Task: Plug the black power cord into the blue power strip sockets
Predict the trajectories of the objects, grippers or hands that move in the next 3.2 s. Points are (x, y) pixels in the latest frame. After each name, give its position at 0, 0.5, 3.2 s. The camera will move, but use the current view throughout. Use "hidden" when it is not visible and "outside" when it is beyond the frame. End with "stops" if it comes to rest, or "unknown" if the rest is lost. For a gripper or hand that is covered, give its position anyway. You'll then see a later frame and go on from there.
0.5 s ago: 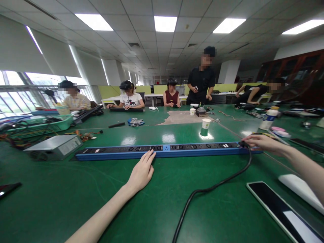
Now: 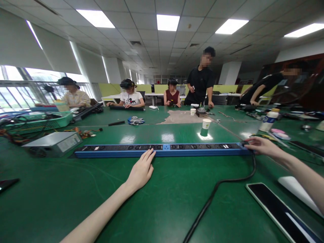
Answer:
black power cord: (225, 185) (238, 183) hidden

